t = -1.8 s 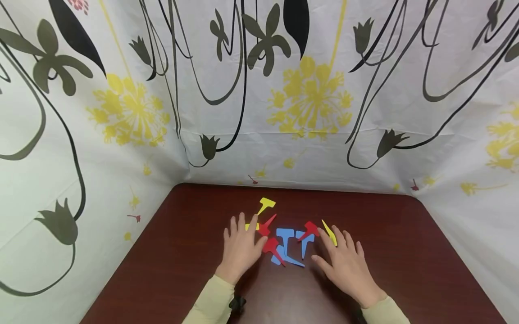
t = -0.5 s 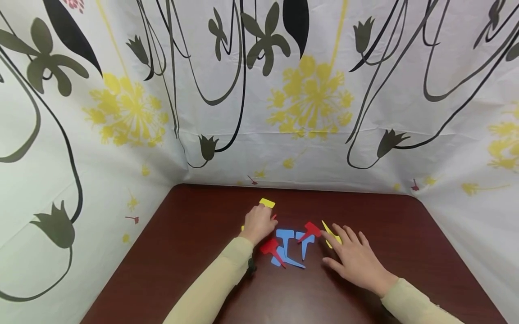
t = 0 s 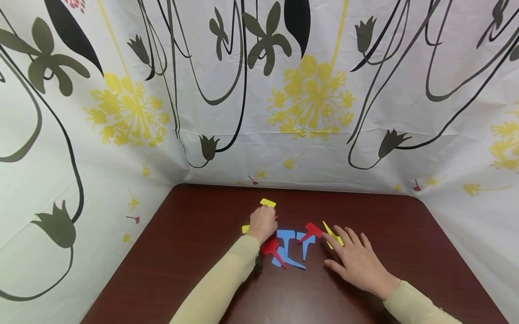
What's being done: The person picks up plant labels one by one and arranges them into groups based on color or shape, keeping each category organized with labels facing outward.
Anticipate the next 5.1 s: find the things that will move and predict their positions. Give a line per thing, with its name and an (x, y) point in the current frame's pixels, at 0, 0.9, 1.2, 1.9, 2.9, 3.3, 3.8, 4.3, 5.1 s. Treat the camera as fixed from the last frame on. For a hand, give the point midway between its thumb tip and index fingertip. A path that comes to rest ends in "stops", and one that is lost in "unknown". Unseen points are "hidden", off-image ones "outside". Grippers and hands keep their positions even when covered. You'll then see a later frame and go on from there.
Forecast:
red T-shaped plant label: (276, 218) hidden hidden hidden (210, 238) (204, 242) (201, 241) (197, 243) (197, 247)
left hand: (280, 223) (284, 217) (283, 218) (251, 230) (213, 252) (205, 259) (199, 259) (194, 261) (194, 251)
right hand: (329, 249) (329, 250) (329, 250) (328, 250) (330, 253) (328, 252) (327, 253) (322, 251) (316, 256)

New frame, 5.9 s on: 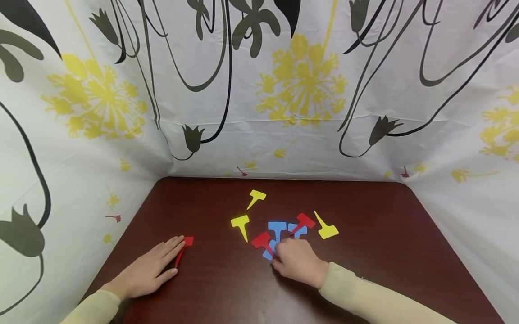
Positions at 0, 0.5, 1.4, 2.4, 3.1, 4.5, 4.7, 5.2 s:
red T-shaped plant label: (263, 243) (264, 240) hidden (207, 241) (202, 242) (201, 245) stops
right hand: (283, 262) (282, 259) (250, 242) (211, 262) (207, 263) (212, 251) stops

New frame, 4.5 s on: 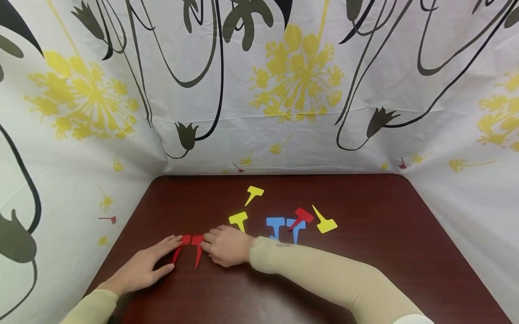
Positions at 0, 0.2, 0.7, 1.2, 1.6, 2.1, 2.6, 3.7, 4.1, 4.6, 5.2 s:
red T-shaped plant label: (302, 217) (302, 217) (302, 217) (302, 217) (302, 217) hidden hidden (305, 208) (298, 208) (287, 207) (260, 207)
left hand: (184, 253) (185, 255) (185, 254) (189, 250) (200, 255) stops
right hand: (210, 250) (210, 251) (210, 251) (223, 238) (245, 227) (271, 220) (291, 222) (298, 226) (300, 219) (295, 212) (262, 217)

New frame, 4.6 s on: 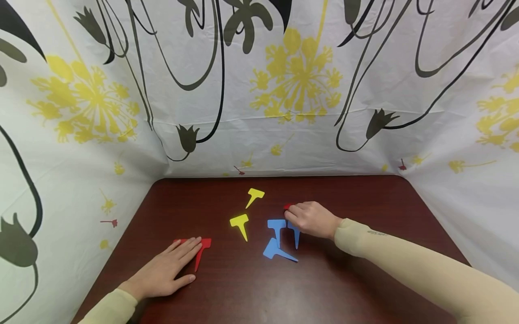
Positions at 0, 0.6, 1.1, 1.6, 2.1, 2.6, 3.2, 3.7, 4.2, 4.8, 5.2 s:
red T-shaped plant label: (288, 208) (261, 208) (244, 217) (229, 236) (222, 243) (218, 244) (217, 247) stops
right hand: (296, 214) (263, 218) (247, 230) (234, 251) (228, 263) (223, 265) (225, 254) (225, 254) (229, 244) (248, 232) (254, 238)

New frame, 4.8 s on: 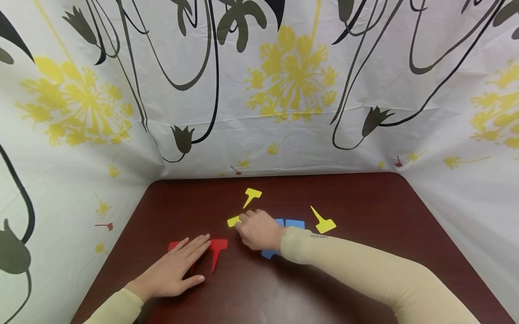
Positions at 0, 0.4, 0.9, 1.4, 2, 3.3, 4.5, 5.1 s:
yellow T-shaped plant label: (234, 221) (234, 221) (237, 222) (241, 221) (251, 223) (236, 248) stops
right hand: (246, 232) (251, 238) (251, 241) (253, 239) (260, 235) (244, 250) (243, 255) (248, 231)

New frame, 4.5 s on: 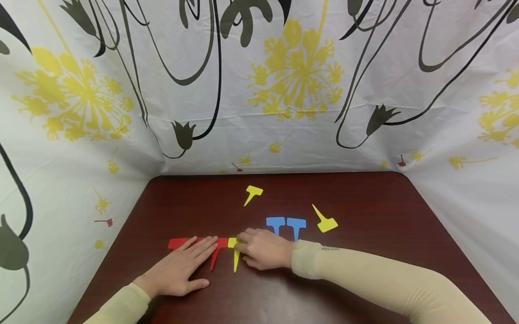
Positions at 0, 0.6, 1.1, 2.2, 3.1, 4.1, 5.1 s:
yellow T-shaped plant label: (253, 193) (253, 193) (253, 193) (252, 189) (255, 190) hidden (255, 225)
left hand: (219, 263) (220, 260) (232, 258) (238, 262) unknown
right hand: (244, 253) (249, 230) (253, 213) (251, 207) (252, 207) (250, 207) (255, 240)

